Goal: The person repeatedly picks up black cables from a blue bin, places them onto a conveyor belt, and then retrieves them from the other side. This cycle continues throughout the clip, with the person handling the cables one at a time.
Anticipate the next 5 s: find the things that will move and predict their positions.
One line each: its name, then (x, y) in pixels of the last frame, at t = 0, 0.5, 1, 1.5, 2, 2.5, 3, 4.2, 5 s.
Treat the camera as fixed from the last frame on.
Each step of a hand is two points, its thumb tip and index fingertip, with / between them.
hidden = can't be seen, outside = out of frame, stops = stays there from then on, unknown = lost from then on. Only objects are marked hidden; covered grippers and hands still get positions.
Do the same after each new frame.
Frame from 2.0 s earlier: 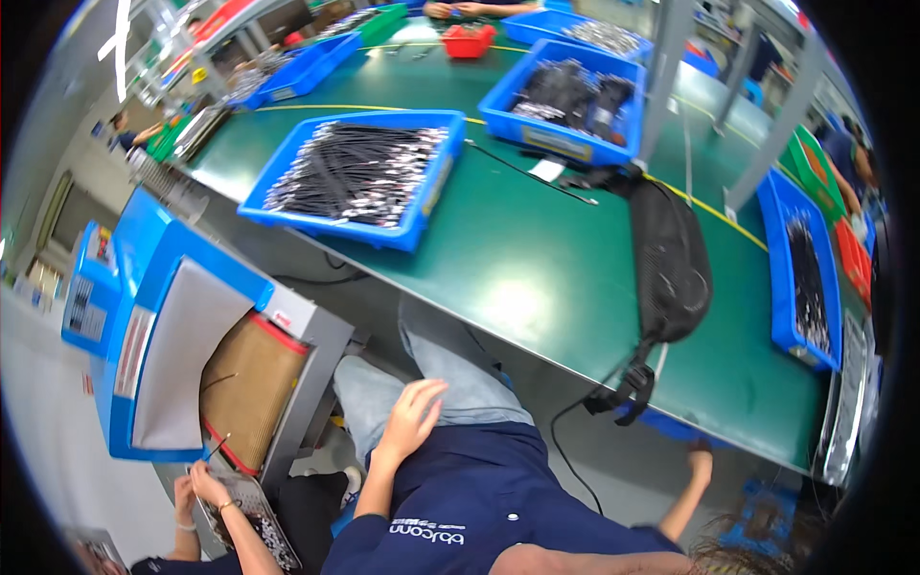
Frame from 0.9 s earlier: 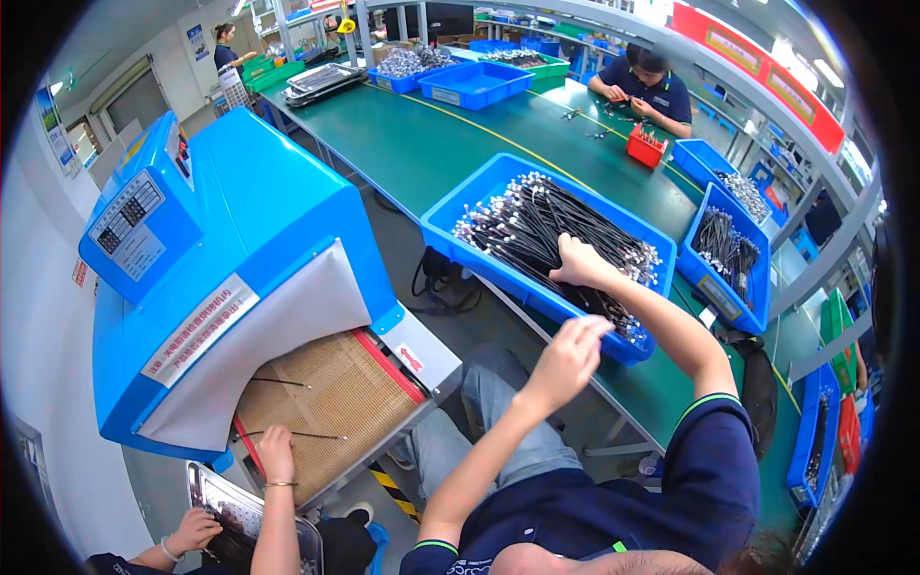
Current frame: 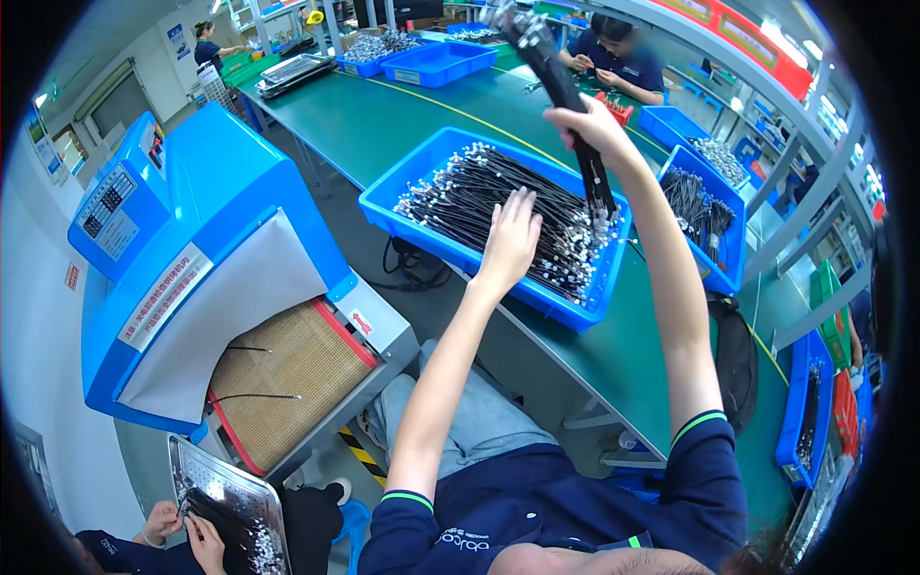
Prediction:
bundle of black cables: (571, 112) (420, 225) (449, 447) stops
black cable with metal ends: hidden hidden hidden (448, 424) (459, 399) (454, 399) (457, 387) (448, 374) (444, 379)
left hand: (537, 219)/(530, 193) (443, 300)/(472, 285) (425, 448)/(413, 437) (402, 436)/(397, 423) (404, 439)/(400, 428) (406, 431)/(401, 422) (412, 418)/(407, 408) (404, 409)/(397, 404) (398, 413)/(396, 407)
right hand: (546, 112)/(561, 117) (417, 274)/(421, 255) (464, 445)/(459, 433) (458, 426)/(460, 423) (469, 398)/(465, 394) (465, 396)/(462, 393) (469, 386)/(465, 383) (427, 394)/(421, 389) (426, 396)/(419, 389)

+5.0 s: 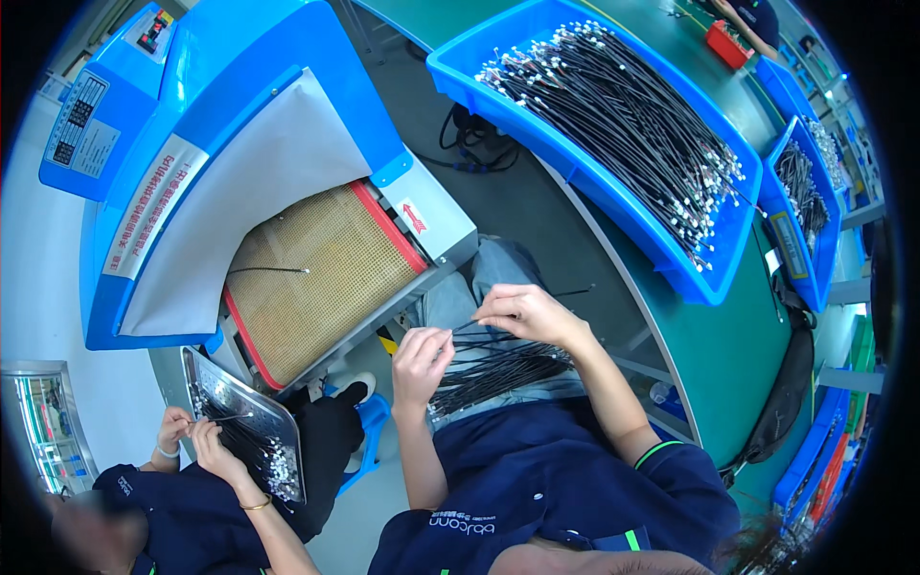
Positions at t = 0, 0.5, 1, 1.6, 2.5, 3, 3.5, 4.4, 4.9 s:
black cable with metal ends: (510, 308) (494, 306) (463, 305) (462, 306) (445, 323) (328, 285) (311, 260) (334, 249) (334, 249)
black cable with metal ends: hidden hidden hidden hidden hidden hidden hidden (489, 341) (531, 315)
left hand: (447, 339)/(446, 333) (433, 342)/(430, 337) (368, 364)/(364, 360) (359, 374)/(355, 370) (352, 378)/(347, 374) (296, 305)/(292, 302) (288, 275)/(283, 272) (426, 349)/(427, 333) (471, 348)/(471, 346)
right hand: (485, 326)/(478, 316) (493, 318)/(485, 307) (530, 287)/(530, 278) (529, 298)/(531, 290) (528, 323)/(527, 315) (449, 280)/(452, 270) (408, 273)/(412, 265) (508, 345)/(510, 337) (546, 313)/(541, 309)

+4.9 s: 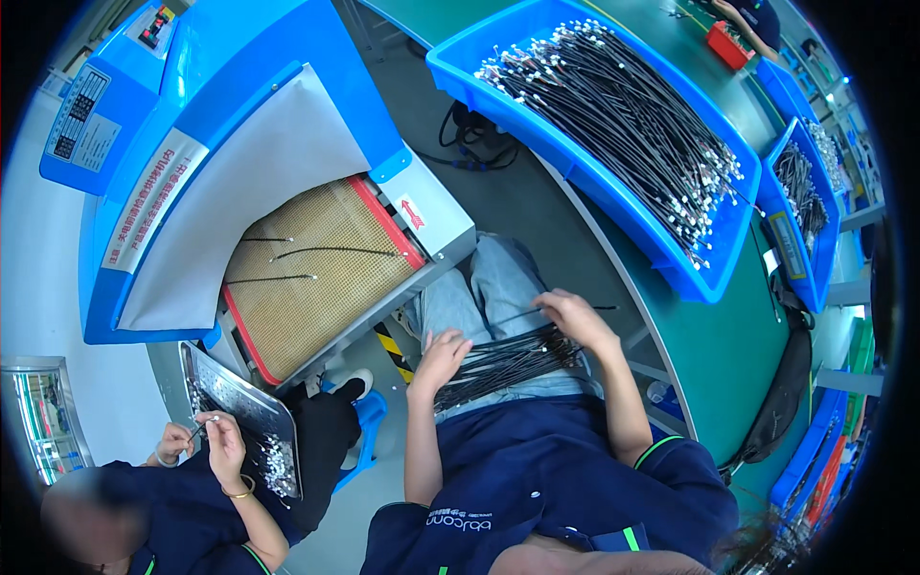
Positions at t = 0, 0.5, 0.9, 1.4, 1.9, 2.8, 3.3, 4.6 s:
black cable with metal ends: (529, 312) (503, 295) (493, 310) (501, 306) (485, 303) (507, 302) (528, 291) (507, 301)
left hand: (469, 345)/(469, 343) (488, 358)/(485, 349) (431, 332)/(423, 318) (442, 338)/(444, 332) (403, 346)/(405, 341) (440, 328)/(429, 315) (466, 332)/(458, 323) (456, 330)/(455, 322)
right hand: (544, 311)/(539, 307) (513, 298)/(506, 291) (500, 314)/(492, 307) (501, 314)/(493, 307) (534, 294)/(530, 282) (493, 312)/(485, 303) (480, 329)/(473, 320) (481, 321)/(478, 313)

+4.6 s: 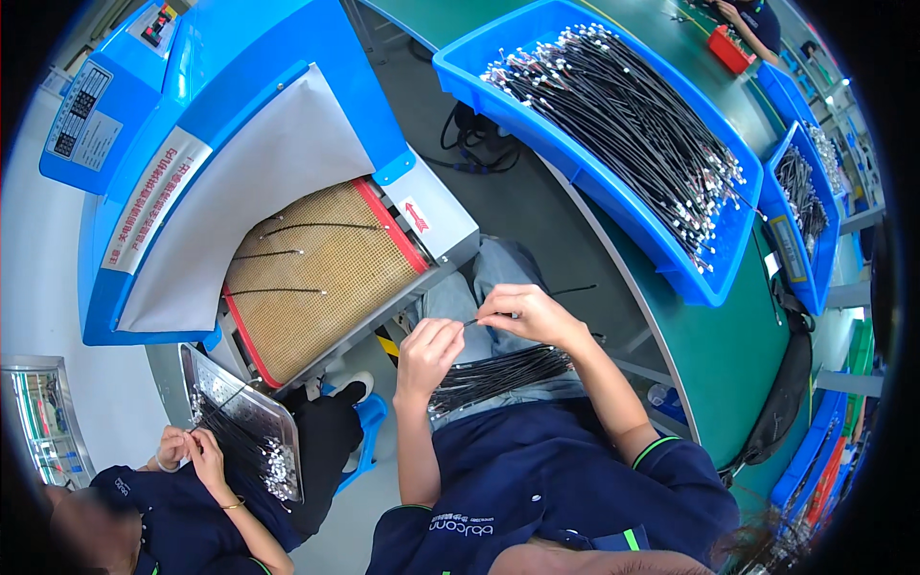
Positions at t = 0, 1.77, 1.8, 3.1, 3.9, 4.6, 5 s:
black cable with metal ends: (510, 305) (468, 305) (471, 304) (464, 311) (468, 318) (405, 281) (342, 242)
left hand: (459, 334)/(459, 326) (374, 358)/(371, 355) (375, 357)/(373, 354) (377, 365)/(373, 360) (376, 369)/(371, 364) (327, 300)/(323, 296) (287, 241)/(283, 237)
right hand: (485, 325)/(482, 317) (539, 296)/(538, 288) (541, 297)/(540, 289) (538, 298)/(536, 289) (540, 306)/(543, 300) (500, 294)/(503, 286) (414, 274)/(418, 266)

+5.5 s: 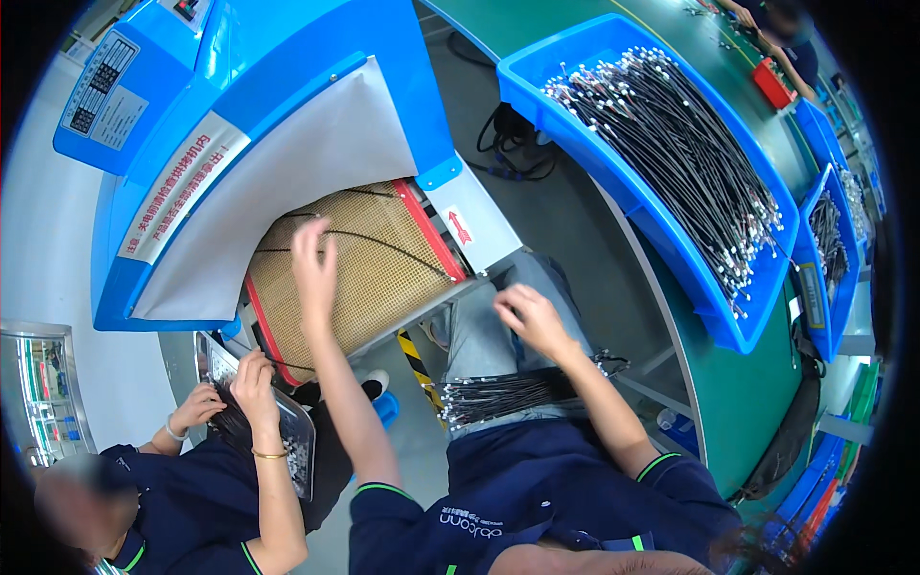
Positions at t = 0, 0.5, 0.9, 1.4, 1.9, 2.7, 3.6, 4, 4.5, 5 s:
black cable with metal ends: hidden hidden (528, 361) (525, 344) (544, 333) (551, 339) (542, 340) (509, 329) (497, 333) (494, 335)
left hand: (333, 238)/(326, 223) (455, 369)/(456, 357) (470, 366)/(466, 349) (438, 366)/(436, 362) (484, 355)/(483, 346) (494, 361)/(491, 356) (487, 360)/(485, 356) (419, 365)/(416, 361) (398, 368)/(395, 364) (398, 371)/(395, 367)
right hand: (494, 318)/(498, 305) (532, 374)/(532, 365) (535, 363)/(534, 357) (575, 340)/(569, 329) (518, 348)/(519, 340) (512, 360)/(512, 351) (517, 354)/(517, 346) (568, 324)/(568, 316) (565, 324)/(564, 315) (561, 329)/(562, 320)

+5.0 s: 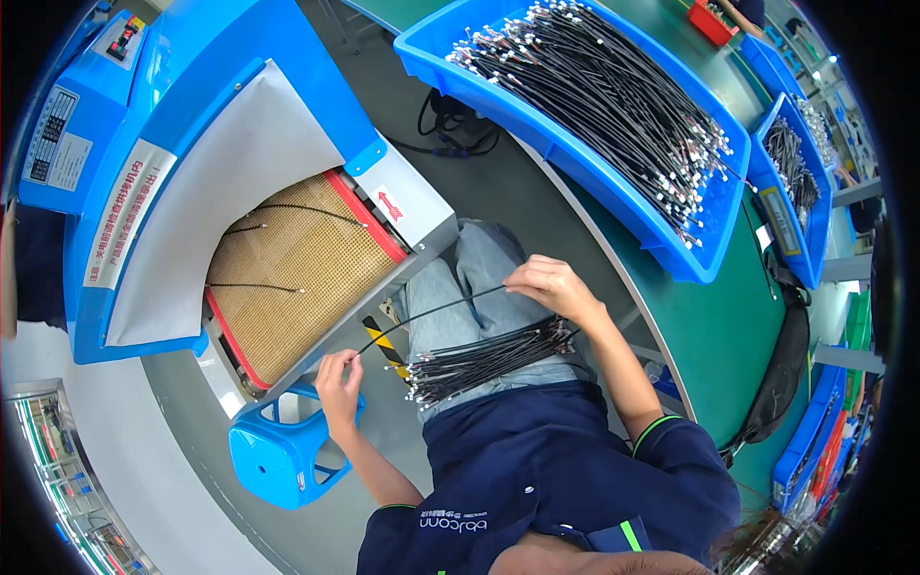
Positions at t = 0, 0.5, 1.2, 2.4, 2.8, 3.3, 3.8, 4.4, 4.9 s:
black cable with metal ends: (440, 306) (439, 310) (432, 317) (320, 251) (320, 236) (329, 230) stops
black cable with metal ends: hidden hidden hidden hidden hidden hidden (484, 333) (487, 320) (506, 300)
right hand: (510, 292)/(509, 282) (513, 294)/(516, 285) (511, 299)/(513, 291) (407, 267)/(409, 260) (399, 266)/(402, 256) (492, 350)/(493, 337) (490, 336)/(493, 329) (494, 323)/(490, 314) (470, 329)/(462, 321)

